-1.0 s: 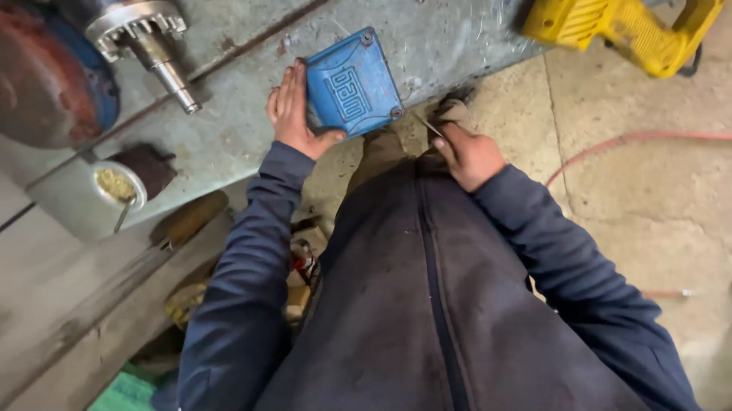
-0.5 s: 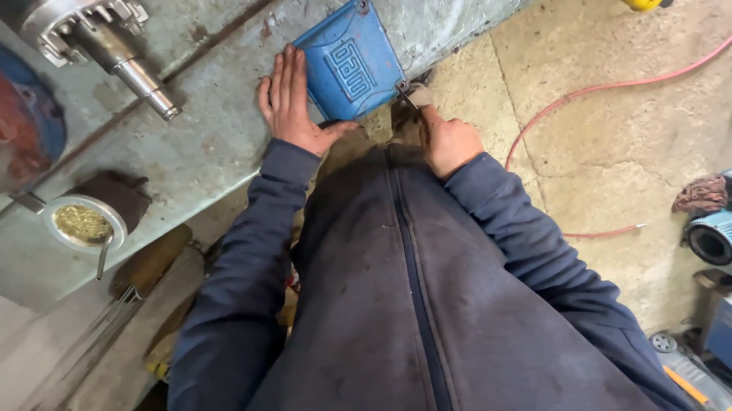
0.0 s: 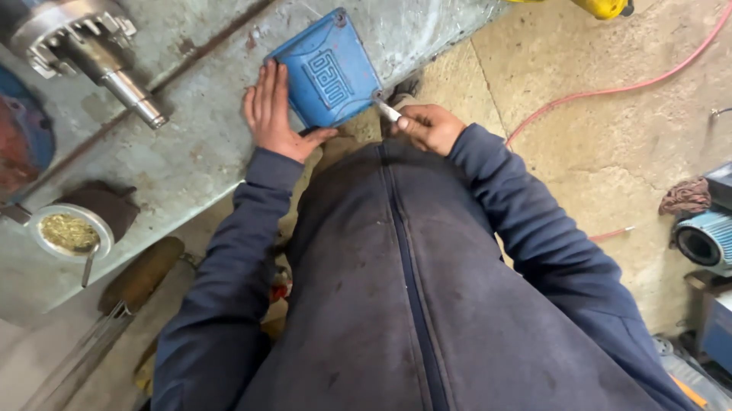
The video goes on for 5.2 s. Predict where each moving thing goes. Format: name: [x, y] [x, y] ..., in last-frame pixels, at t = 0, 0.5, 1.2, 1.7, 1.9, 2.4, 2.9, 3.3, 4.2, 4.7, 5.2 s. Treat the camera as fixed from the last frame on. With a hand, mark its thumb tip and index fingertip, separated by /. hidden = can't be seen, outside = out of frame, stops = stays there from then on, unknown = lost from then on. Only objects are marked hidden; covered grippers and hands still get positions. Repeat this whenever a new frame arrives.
blue WEG metal cover: [326, 72] [324, 71] [354, 94] [353, 101] [354, 99] [363, 106] stops
small metal scraping knife: [390, 112] [411, 117] hidden hidden hidden [391, 113] [376, 136] [387, 118] [382, 122] [379, 127] [372, 151]
left hand: [339, 130]/[278, 66] [343, 127]/[302, 43] [340, 146]/[352, 69] [341, 149]/[352, 72] [344, 148]/[353, 70] [328, 138]/[381, 89] [334, 139]/[383, 94] [338, 141]/[386, 95] [338, 142]/[381, 96] [335, 141]/[383, 95] [332, 144]/[381, 94]
right hand: [395, 129]/[392, 137] [421, 129]/[420, 139] [382, 115]/[383, 131] [411, 129]/[409, 143] [411, 100]/[406, 118] [400, 111]/[393, 119] [378, 142]/[381, 140] [388, 125]/[396, 125] [383, 134]/[387, 134] [382, 135]/[390, 135] [378, 151]/[391, 151]

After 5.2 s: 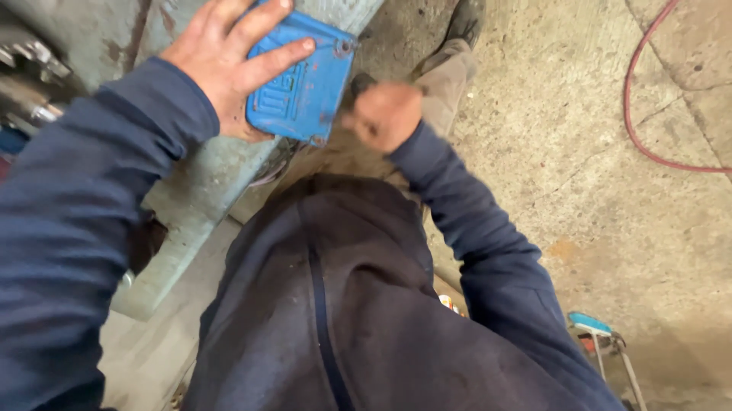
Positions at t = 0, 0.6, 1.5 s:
small metal scraping knife: [341, 118] [349, 93] [365, 47]
right hand: [351, 116]/[369, 114] [366, 112]/[377, 112] [365, 53]/[384, 54]

